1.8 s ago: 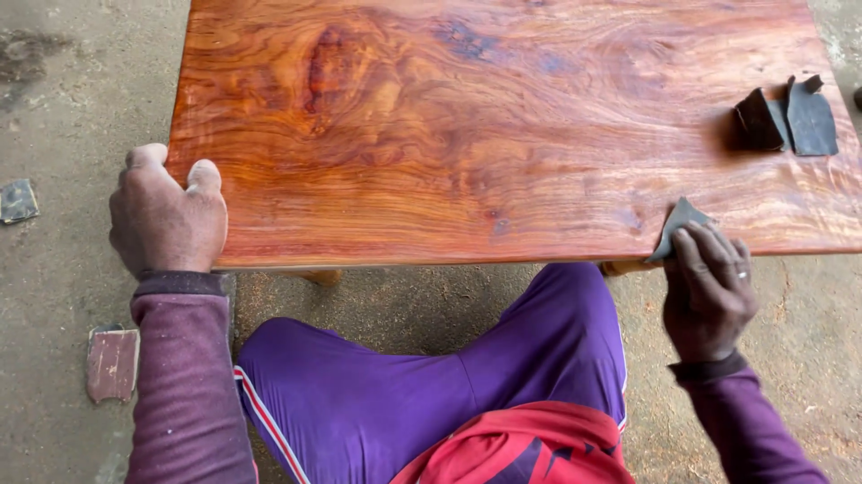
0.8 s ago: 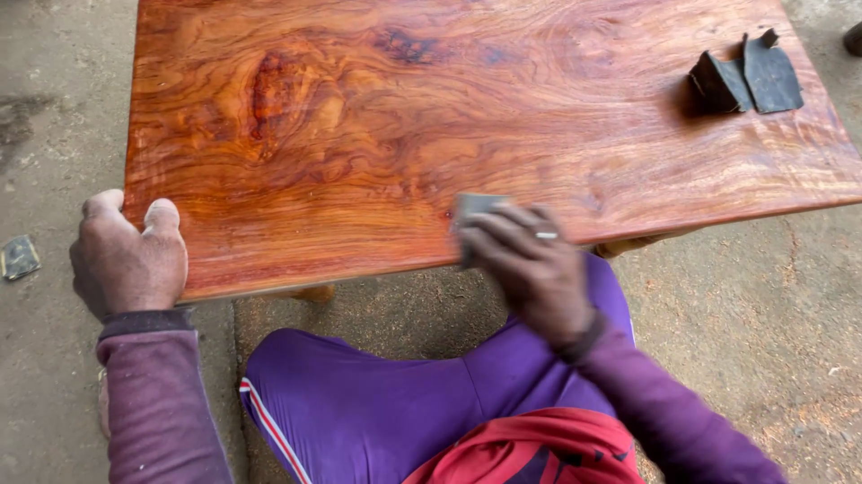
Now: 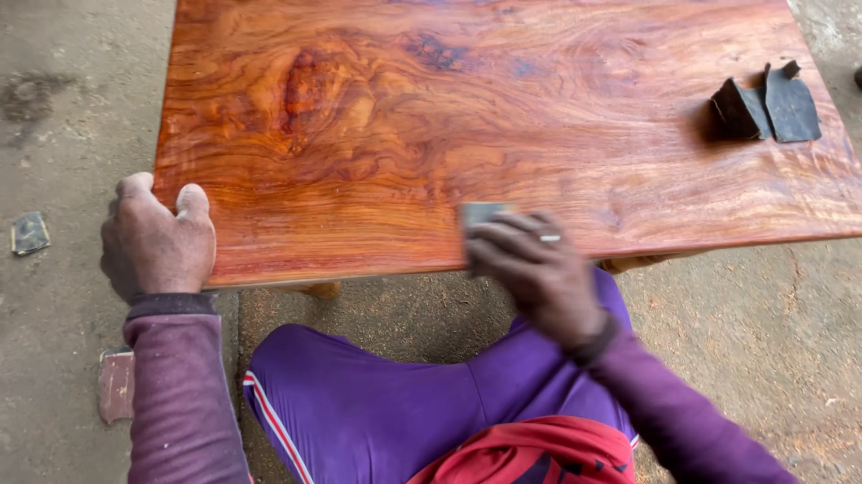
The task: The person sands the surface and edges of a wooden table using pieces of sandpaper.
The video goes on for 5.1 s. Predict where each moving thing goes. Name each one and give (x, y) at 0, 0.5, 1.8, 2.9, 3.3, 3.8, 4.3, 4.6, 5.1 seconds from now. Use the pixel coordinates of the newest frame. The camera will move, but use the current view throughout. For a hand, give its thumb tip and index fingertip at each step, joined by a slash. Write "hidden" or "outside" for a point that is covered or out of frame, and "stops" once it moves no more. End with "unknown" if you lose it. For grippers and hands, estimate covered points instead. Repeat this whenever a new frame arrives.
small gray sandpaper square: (482, 226) (639, 223) (314, 254) (385, 258) (419, 262) (459, 267) (414, 258) (374, 272) (289, 263)
left hand: (188, 187)/(143, 177) (180, 196)/(138, 185) (171, 195)/(128, 198) (177, 195)/(133, 201) (183, 194)/(134, 200) (184, 194)/(135, 202) (185, 196)/(136, 201) (186, 194)/(133, 199) (189, 192)/(141, 198)
right hand: (492, 266)/(471, 240) (614, 254)/(616, 242) (337, 290)/(313, 276) (395, 281)/(385, 256) (370, 287)/(358, 263) (468, 273)/(462, 237) (417, 288)/(422, 229) (378, 295)/(361, 253) (318, 287)/(277, 262)

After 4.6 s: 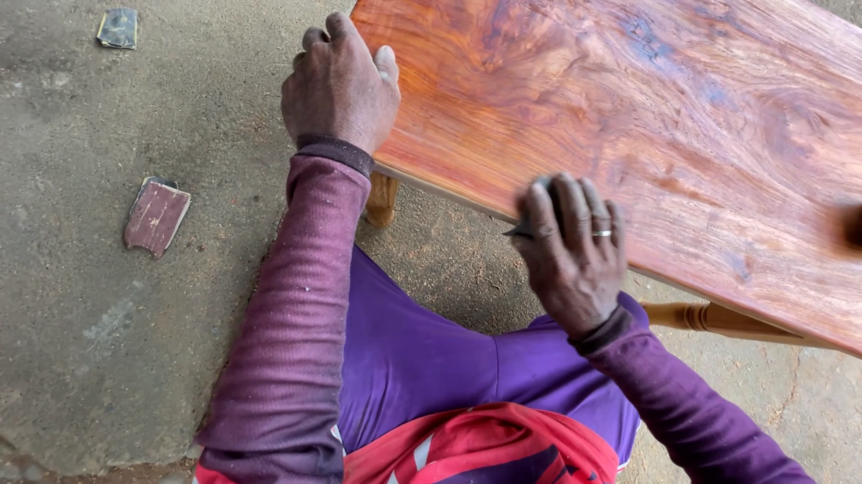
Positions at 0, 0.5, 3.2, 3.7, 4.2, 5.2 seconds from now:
small gray sandpaper square: (531, 210) (462, 163) outside (781, 261) (620, 206) (607, 178)
right hand: (514, 234)/(534, 186) (468, 198)/(455, 156) (841, 303)/outside (590, 247)/(677, 186) (705, 268)/(772, 217) (498, 225)/(596, 168)

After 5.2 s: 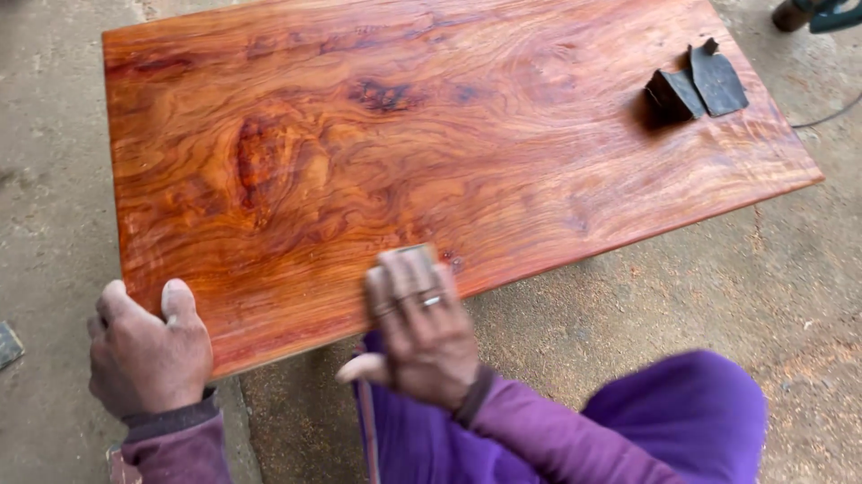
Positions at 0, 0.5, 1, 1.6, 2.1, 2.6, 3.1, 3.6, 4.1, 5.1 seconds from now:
small gray sandpaper square: (412, 261) (385, 254) (356, 246) (377, 252) (540, 193) (445, 218) (575, 182) (409, 216) (285, 246) (556, 200)
curled dark sandpaper sheet: (717, 79) (717, 79) (717, 79) (668, 78) (519, 49) stops
creased dark sandpaper strip: (675, 94) (675, 94) (675, 94) (628, 112) (520, 85) stops
left hand: (172, 287)/(114, 293) (176, 295)/(110, 297) (402, 294)/(348, 250) (472, 273)/(396, 243) (610, 233)/(525, 191) (447, 244)/(435, 235) (571, 205)/(563, 190) (419, 219)/(397, 218) (318, 262)/(294, 257) (661, 241)/(568, 201)
right hand: (359, 370)/(398, 260) (492, 278)/(541, 200) (554, 239)/(542, 178) (629, 137)/(649, 92) (592, 93)/(599, 27) (698, 119)/(707, 128) (687, 126)/(692, 115) (695, 123)/(704, 123) stops

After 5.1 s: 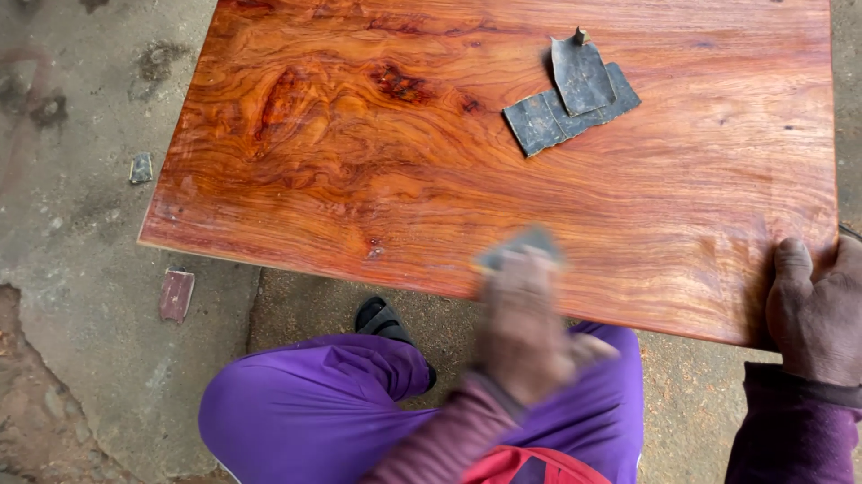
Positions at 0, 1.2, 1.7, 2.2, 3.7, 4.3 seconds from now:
small gray sandpaper square: (523, 250) (301, 205) (567, 245) (472, 236) (568, 209) (437, 203)
left hand: (607, 348)/(540, 256) (378, 230)/(328, 201) (615, 324)/(560, 244) (557, 308)/(488, 245) (574, 224)/(575, 209) (534, 214)/(521, 198)
right hand: (788, 241)/(818, 240) (796, 244)/(820, 253) (800, 245)/(823, 246) (801, 248)/(825, 251) (815, 245)/(837, 257) outside/(847, 276)

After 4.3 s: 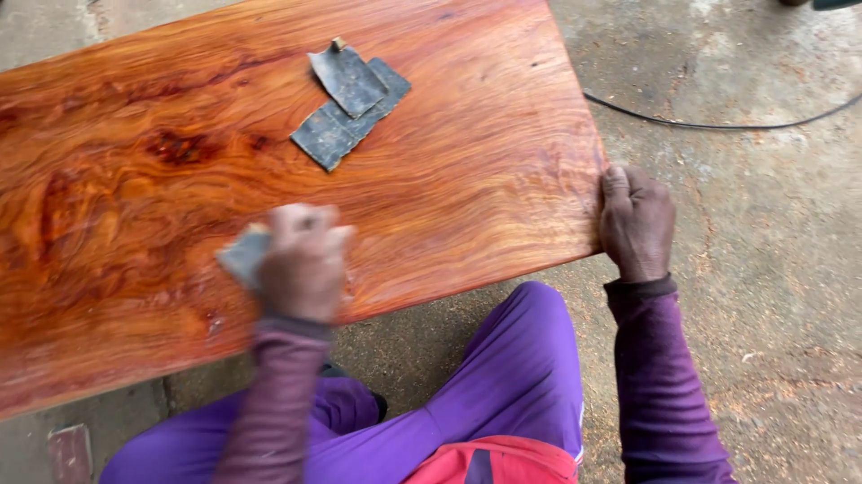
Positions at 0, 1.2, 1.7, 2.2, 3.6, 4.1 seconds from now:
small gray sandpaper square: (246, 257) (361, 201) (578, 172) (519, 212) (605, 214) (493, 248)
left hand: (350, 229)/(333, 219) (381, 231)/(361, 207) (583, 207)/(574, 182) (521, 245)/(520, 223) (598, 245)/(603, 223) (493, 281)/(498, 261)
right hand: (616, 166)/(610, 179) (642, 176)/(623, 171) (640, 177)/(620, 170) (638, 177)/(618, 169) (629, 333)/(614, 335) (594, 317)/(584, 308)

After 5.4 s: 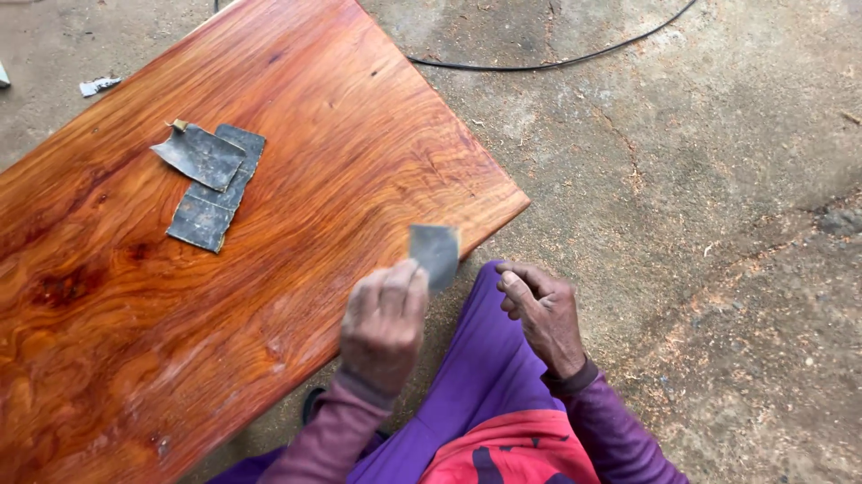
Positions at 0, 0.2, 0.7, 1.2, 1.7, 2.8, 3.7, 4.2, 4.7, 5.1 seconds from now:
small gray sandpaper square: (434, 254) (419, 262) (432, 253) (427, 284) (455, 299) (476, 232) (533, 200) (508, 230) (533, 200) (499, 228)
left hand: (421, 285)/(420, 266) (407, 295)/(403, 273) (427, 292)/(421, 270) (289, 309)/(274, 298) (273, 315)/(261, 303) (279, 291)/(273, 276) stops
right hand: (506, 274)/(496, 265) (463, 279)/(462, 265) (450, 277)/(448, 282) (438, 300)/(439, 306) (454, 293)/(448, 297) (496, 231)/(479, 233) (520, 209)/(505, 225) (499, 232)/(495, 223) (521, 204)/(521, 201) (490, 224)/(481, 220)

